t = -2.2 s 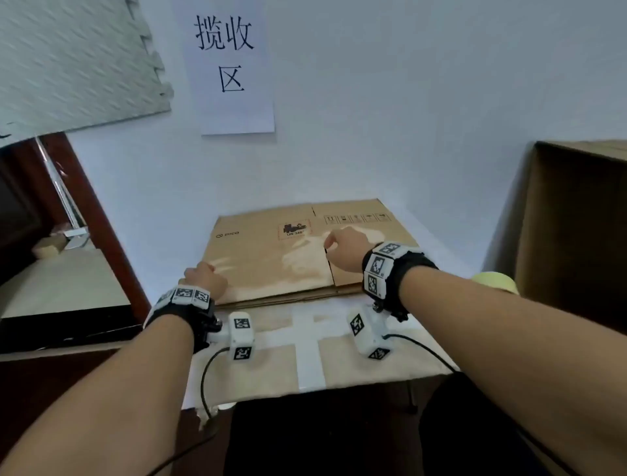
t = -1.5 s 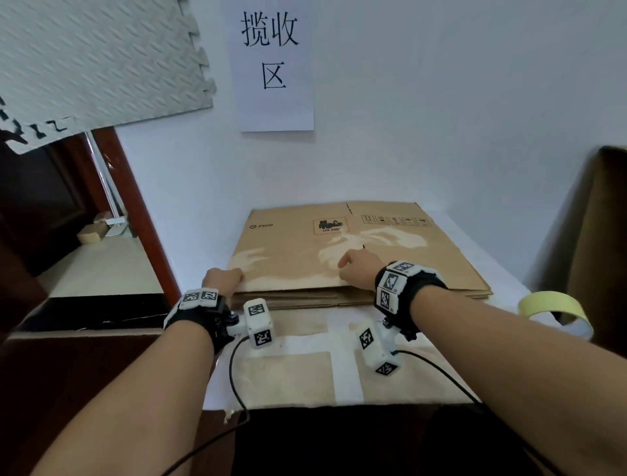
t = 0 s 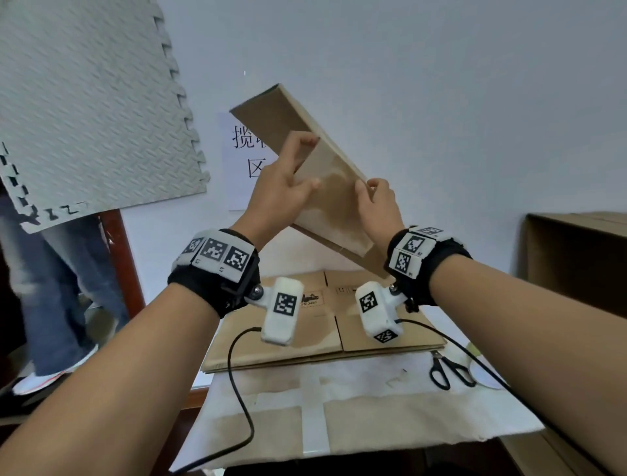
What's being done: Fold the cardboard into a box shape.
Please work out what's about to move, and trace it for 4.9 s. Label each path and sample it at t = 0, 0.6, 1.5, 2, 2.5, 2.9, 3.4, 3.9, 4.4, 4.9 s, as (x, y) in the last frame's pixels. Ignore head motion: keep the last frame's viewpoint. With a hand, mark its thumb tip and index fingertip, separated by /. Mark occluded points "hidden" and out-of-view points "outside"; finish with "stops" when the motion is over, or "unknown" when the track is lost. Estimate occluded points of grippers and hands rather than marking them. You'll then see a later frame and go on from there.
brown PICO cardboard box: (318, 177) (341, 170) (369, 217) (411, 223) (394, 212) (378, 218) (353, 170) (333, 177) (371, 199) (386, 217)
left hand: (319, 179)/(317, 145) (340, 226)/(350, 169) (406, 331)/(392, 254) (374, 299)/(366, 296) (347, 281)/(357, 292) (330, 280)/(337, 275) (310, 243)/(286, 237) (318, 237)/(304, 231) (342, 234)/(334, 221) (378, 244)/(366, 224)
right hand: (358, 181)/(366, 183) (374, 178)/(364, 196) (384, 219)/(384, 226) (457, 235)/(441, 230) (447, 219)/(435, 217) (432, 249)/(427, 247) (406, 270)/(436, 261) (338, 278)/(368, 238) (340, 291)/(366, 247) (369, 285)/(382, 275)

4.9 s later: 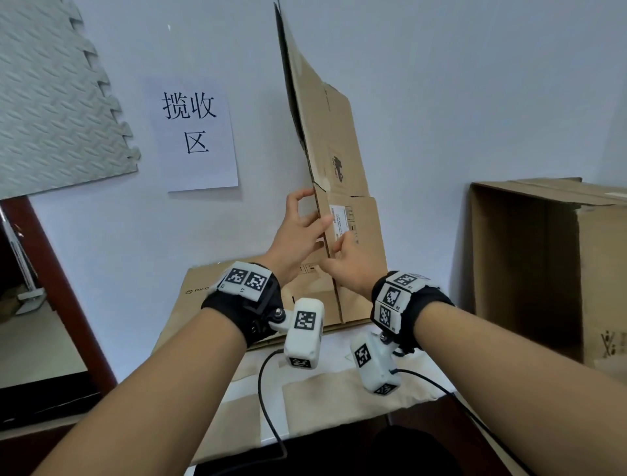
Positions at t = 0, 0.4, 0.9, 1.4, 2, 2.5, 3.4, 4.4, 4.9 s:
brown PICO cardboard box: (335, 186) (316, 180) (313, 185) (317, 200) (297, 188) (280, 208) (295, 201) (291, 213) (242, 196)
left hand: (328, 216)/(315, 195) (337, 222)/(319, 201) (341, 215)/(296, 213) (286, 249)/(283, 244) (230, 206)/(224, 209) (230, 194)/(230, 201) (248, 199)/(240, 191) (288, 222)/(279, 190) (248, 199)/(227, 196)
right hand: (321, 260)/(334, 249) (344, 251)/(345, 242) (348, 247)/(339, 246) (394, 238)/(385, 240) (397, 177)/(405, 194) (371, 155)/(378, 160) (308, 241)/(321, 207) (307, 222)/(312, 204) (297, 203)/(290, 181)

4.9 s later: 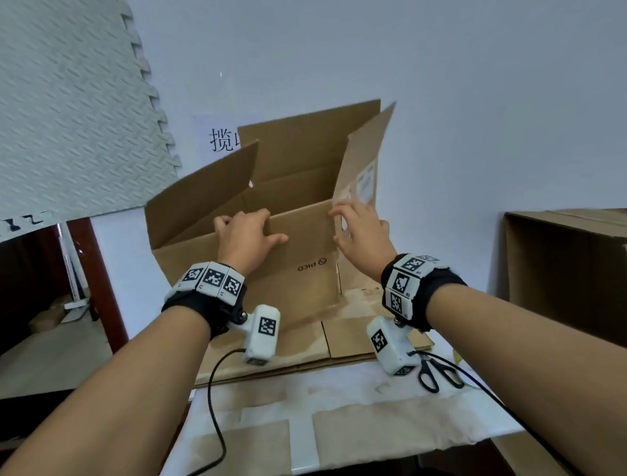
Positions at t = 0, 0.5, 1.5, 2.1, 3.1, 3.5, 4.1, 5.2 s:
brown PICO cardboard box: (284, 226) (277, 260) (274, 271) (292, 236) (301, 261) (303, 262) (292, 266) (268, 301)
left hand: (290, 228)/(270, 225) (325, 260)/(306, 252) (308, 291)/(297, 279) (314, 249)/(299, 235) (322, 261)/(304, 251) (316, 263)/(296, 254) (306, 271)/(287, 263) (290, 307)/(272, 298)
right hand: (335, 233)/(329, 212) (356, 231)/(377, 212) (330, 249)/(340, 247) (359, 213)/(359, 184) (323, 237)/(344, 228) (318, 239)/(340, 238) (310, 249)/(328, 249) (299, 292)/(306, 278)

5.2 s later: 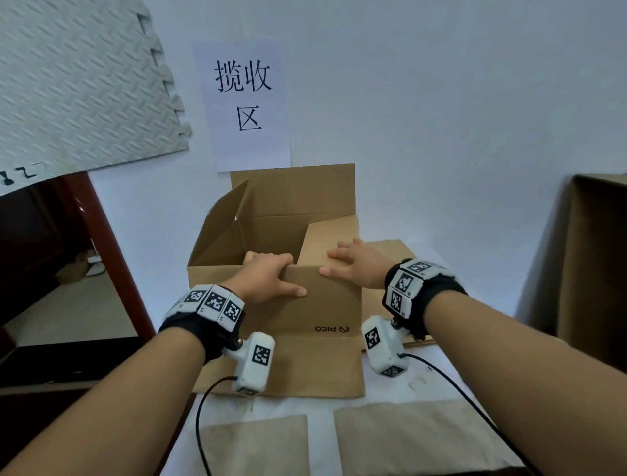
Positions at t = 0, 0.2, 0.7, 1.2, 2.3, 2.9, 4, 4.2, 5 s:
brown PICO cardboard box: (282, 280) (284, 282) (341, 283) (344, 280) (340, 281) (340, 285) (343, 290) (342, 294) (341, 287)
left hand: (309, 287)/(288, 276) (311, 289)/(290, 278) (379, 287)/(354, 275) (378, 294)/(354, 278) (298, 256)/(301, 276) (286, 261)/(284, 273) (246, 270)/(259, 259) (229, 242)/(261, 259) (268, 259)/(282, 251)
right hand: (320, 271)/(328, 252) (323, 273)/(331, 254) (368, 275)/(386, 260) (364, 270)/(390, 261) (362, 286)/(387, 255) (363, 289)/(386, 258) (429, 268)/(421, 263) (428, 257)/(422, 265) (405, 277)/(400, 245)

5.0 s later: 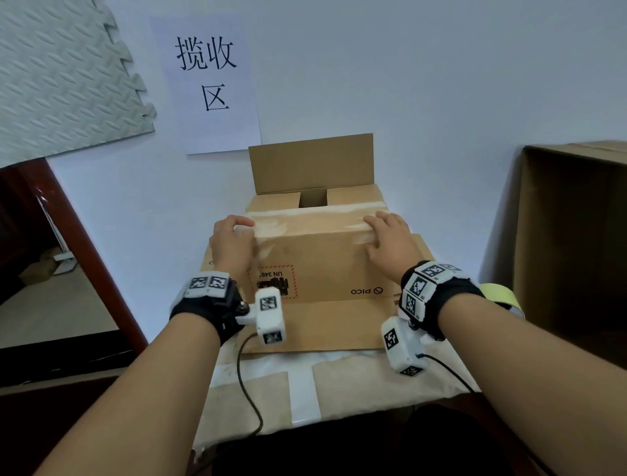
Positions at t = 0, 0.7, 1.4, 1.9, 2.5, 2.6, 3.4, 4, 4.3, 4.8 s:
brown PICO cardboard box: (313, 255) (311, 266) (310, 259) (315, 258) (324, 264) (321, 262) (310, 265) (319, 265) stops
left hand: (242, 233)/(255, 225) (310, 246)/(292, 231) (275, 256)/(289, 228) (256, 257)/(288, 233) (258, 256)/(289, 233) (259, 257)/(290, 234) (267, 226)/(259, 212) (258, 222)/(249, 220) (256, 223)/(250, 226) (283, 221)/(281, 221)
right hand: (371, 242)/(366, 214) (384, 247)/(370, 226) (342, 169)/(340, 174) (325, 155)/(324, 138) (326, 153)/(333, 148) (325, 154)/(332, 149) (342, 218)/(343, 218) (360, 211)/(372, 204) (367, 213)/(376, 206) (375, 213)/(375, 220)

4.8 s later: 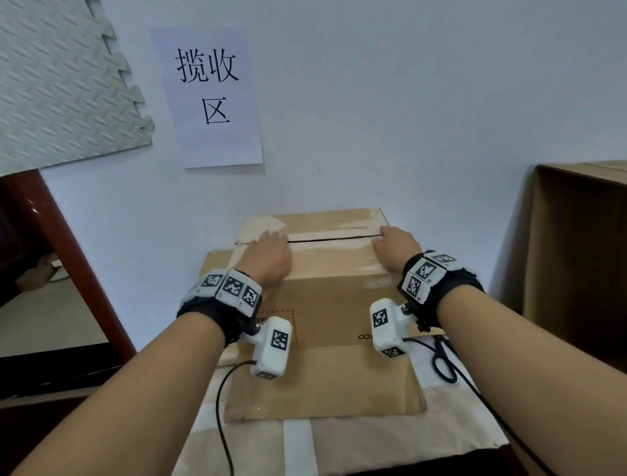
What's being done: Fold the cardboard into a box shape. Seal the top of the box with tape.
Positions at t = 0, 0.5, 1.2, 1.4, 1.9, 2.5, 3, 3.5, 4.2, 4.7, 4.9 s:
yellowish tape roll: hidden hidden (491, 352) hidden hidden hidden hidden (454, 287) (419, 234) (414, 219) (414, 218)
left hand: (282, 246)/(280, 244) (304, 248)/(304, 241) (306, 248)/(305, 239) (304, 248)/(305, 240) (304, 246)/(303, 239) (304, 246)/(303, 239) (304, 247)/(303, 240) (304, 246)/(302, 240) (304, 245)/(303, 238) (303, 245)/(307, 239) (293, 242)/(299, 237)
right hand: (381, 238)/(381, 246) (383, 238)/(384, 236) (463, 347)/(479, 334) (476, 338)/(478, 335) (464, 337)/(473, 335) (470, 335)/(477, 337) (494, 352)/(489, 346) (447, 245)/(440, 251) (413, 240)/(405, 220) (392, 236)/(399, 203) (390, 239)/(387, 212)

